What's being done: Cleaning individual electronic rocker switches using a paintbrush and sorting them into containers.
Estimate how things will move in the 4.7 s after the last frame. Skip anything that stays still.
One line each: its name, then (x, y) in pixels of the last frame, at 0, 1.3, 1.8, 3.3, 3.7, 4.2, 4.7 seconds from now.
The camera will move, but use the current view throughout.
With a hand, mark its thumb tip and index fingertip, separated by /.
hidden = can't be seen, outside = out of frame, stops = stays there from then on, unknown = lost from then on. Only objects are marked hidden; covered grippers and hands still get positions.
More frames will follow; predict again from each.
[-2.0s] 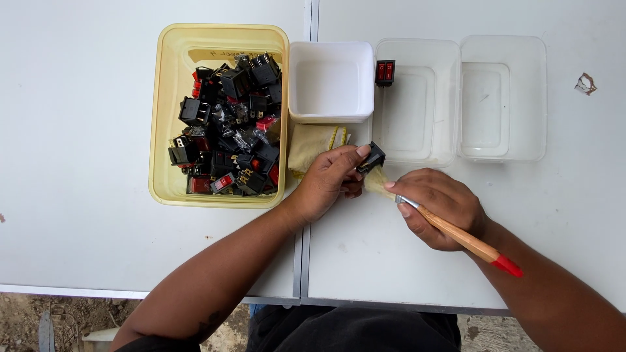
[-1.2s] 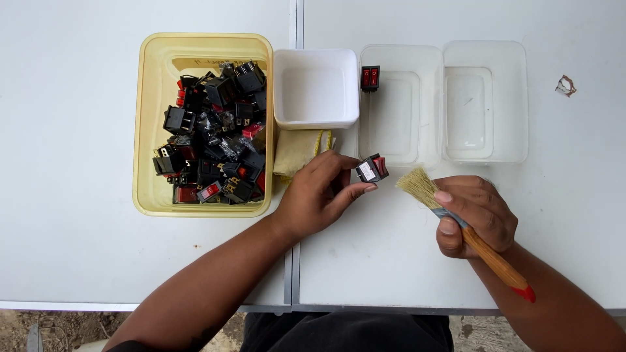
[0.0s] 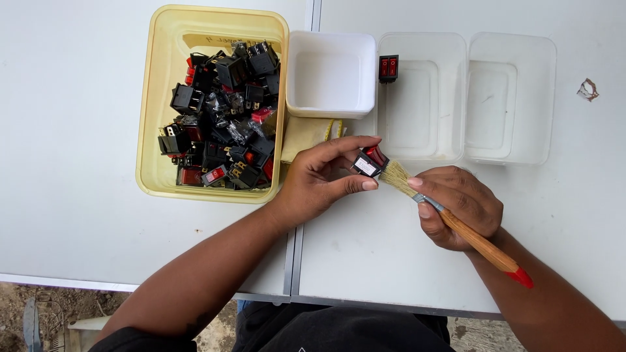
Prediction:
wooden paintbrush with red tip: (454, 222) (448, 217) (448, 212) (486, 202) (477, 208) stops
left hand: (374, 186)/(371, 137) (373, 180)/(365, 135) (371, 176)/(361, 131) (372, 185)/(363, 146) (374, 186)/(369, 142) (379, 195)/(374, 154) (365, 180)/(372, 161)
right hand: (424, 209)/(417, 189) (413, 202)/(398, 187) (412, 200)/(403, 178) (467, 181)/(452, 160) (453, 188)/(440, 168) stops

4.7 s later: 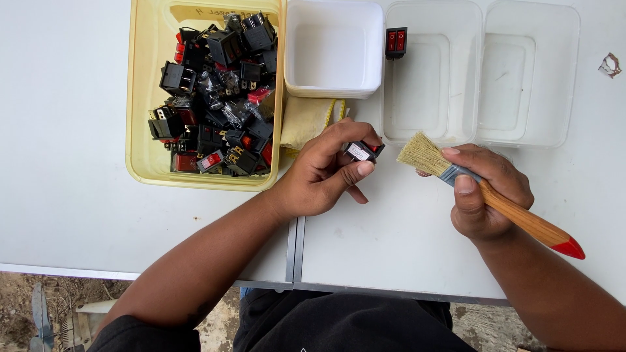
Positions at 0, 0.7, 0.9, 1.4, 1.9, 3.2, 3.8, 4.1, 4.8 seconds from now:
black rocker switch with red buttons and white label: (364, 151) (371, 149) (370, 146) (370, 144) (364, 144) (364, 144) (369, 147) (370, 144) (377, 165)
wooden paintbrush with red tip: (489, 197) (478, 194) (468, 209) (454, 206) (461, 188) (468, 193) (470, 197) (467, 198) (462, 209)
left hand: (369, 165)/(377, 145) (375, 175)/(362, 139) (375, 170)/(364, 135) (374, 166)/(364, 127) (371, 165)/(355, 131) (366, 163)/(352, 128) (375, 168)/(361, 129) (376, 164)/(363, 124) (384, 197)/(382, 150)
right hand: (465, 176)/(451, 155) (449, 175)/(445, 152) (431, 194)/(417, 176) (416, 195)/(394, 180) (423, 179)/(411, 150) (431, 180)/(417, 156) (428, 183)/(409, 167) (429, 181)/(412, 163) (424, 196)/(414, 174)

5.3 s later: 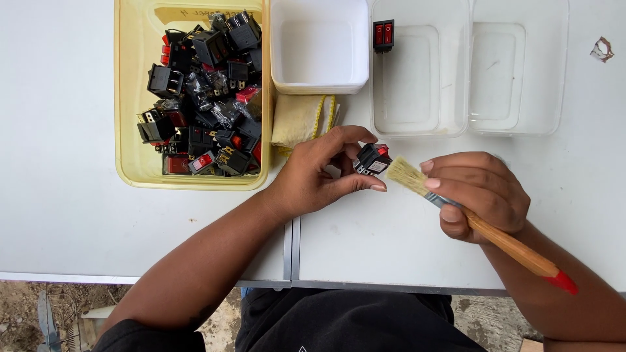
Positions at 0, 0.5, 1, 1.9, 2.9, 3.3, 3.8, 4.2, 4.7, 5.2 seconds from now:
black rocker switch with red buttons and white label: (373, 160) (369, 156) (374, 159) (374, 152) (381, 159) (383, 164) (371, 145) (376, 158) stops
wooden paintbrush with red tip: (478, 225) (459, 221) (479, 220) (511, 206) (520, 179) (510, 177) (488, 187) (497, 189) (501, 185) (491, 195)
left hand: (379, 193)/(372, 144) (376, 182)/(371, 133) (379, 188)/(375, 143) (372, 171)/(382, 128) (373, 172)/(389, 133) (371, 175)/(392, 139) (360, 157)/(377, 122) (367, 169)/(388, 134) (363, 168)/(386, 146) (360, 162)/(381, 157)
right hand: (448, 207)/(435, 183) (417, 204)/(405, 191) (454, 217)/(443, 179) (493, 201)/(447, 168) (513, 171)/(455, 154) (491, 166)/(456, 142) (447, 174)/(414, 185) (456, 169)/(436, 154) (453, 167)/(432, 160) (447, 182)/(421, 171)

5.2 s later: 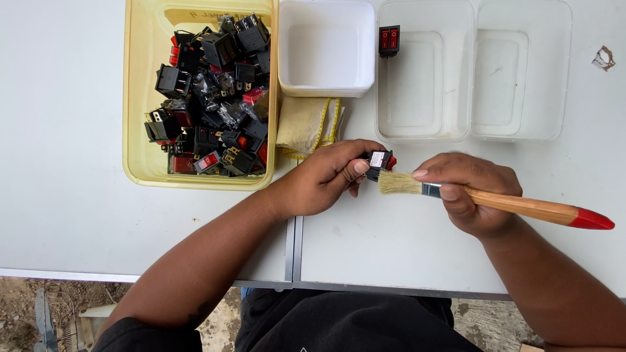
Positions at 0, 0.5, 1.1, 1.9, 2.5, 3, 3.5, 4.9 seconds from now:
black rocker switch with red buttons and white label: (379, 164) (377, 164) (378, 167) (377, 166) (376, 165) (377, 168) (377, 160) (372, 143)
wooden paintbrush with red tip: (493, 199) (495, 208) (500, 195) (503, 202) (498, 206) (499, 187) (499, 190) (454, 226)
left hand: (364, 165)/(385, 160) (363, 159)/(382, 159) (364, 164)/(383, 162) (362, 163)/(383, 160) (362, 163)/(383, 158) (364, 166)/(383, 159) (362, 165)/(381, 149) (358, 151)/(377, 128)
right hand: (449, 186)/(424, 175) (449, 187)/(434, 170) (455, 170)/(435, 162) (456, 186)/(432, 176) (449, 188)/(425, 182) (454, 164)/(435, 157) (457, 161)/(435, 158) (421, 201)/(392, 177)

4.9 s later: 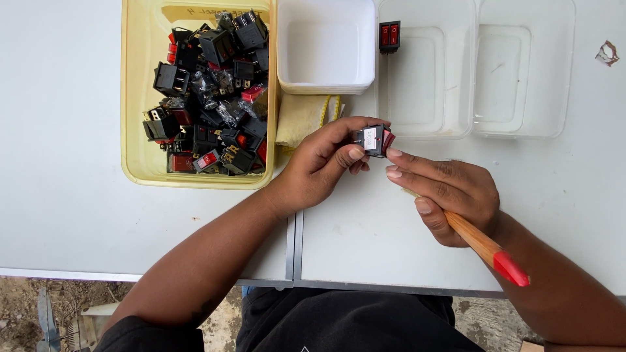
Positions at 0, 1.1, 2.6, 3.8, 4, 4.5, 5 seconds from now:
wooden paintbrush with red tip: (458, 224) (530, 184) (485, 208) (464, 191) (468, 196) (463, 201) (450, 206)
left hand: (360, 149)/(379, 125) (371, 160)/(379, 123) (366, 156)/(378, 126) (362, 151)/(366, 116) (364, 154)/(369, 116) (371, 160)/(372, 131) (368, 154)/(359, 143)
right hand: (424, 199)/(395, 175) (562, 194)/(468, 153) (448, 199)/(426, 178) (422, 177)/(420, 159) (423, 183)/(418, 172) (421, 181)/(413, 179) (412, 182)/(402, 183)

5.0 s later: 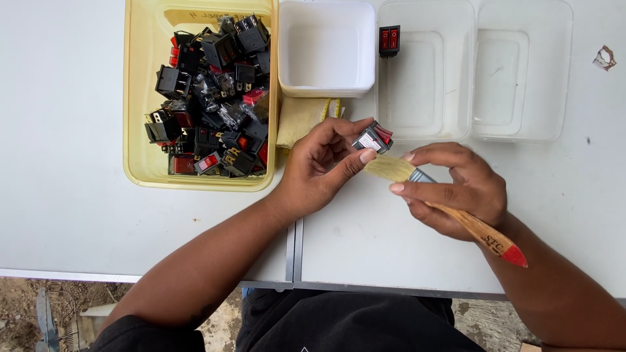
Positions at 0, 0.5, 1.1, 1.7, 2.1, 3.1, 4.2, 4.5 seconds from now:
wooden paintbrush with red tip: (447, 208) (462, 187) (445, 203) (441, 210) (454, 203) (462, 191) (472, 190) (472, 190)
left hand: (367, 157)/(358, 146) (365, 153)/(355, 141) (365, 153)/(357, 140) (365, 153)/(353, 146) (365, 153)/(360, 141) (362, 150)/(360, 136) stops
right hand: (410, 185)/(400, 185) (426, 161)/(422, 158) (408, 179)/(401, 179) (407, 192)/(398, 192) (411, 179)/(408, 175) (426, 168)/(423, 163) (430, 179)/(426, 173) (433, 176)/(430, 173)

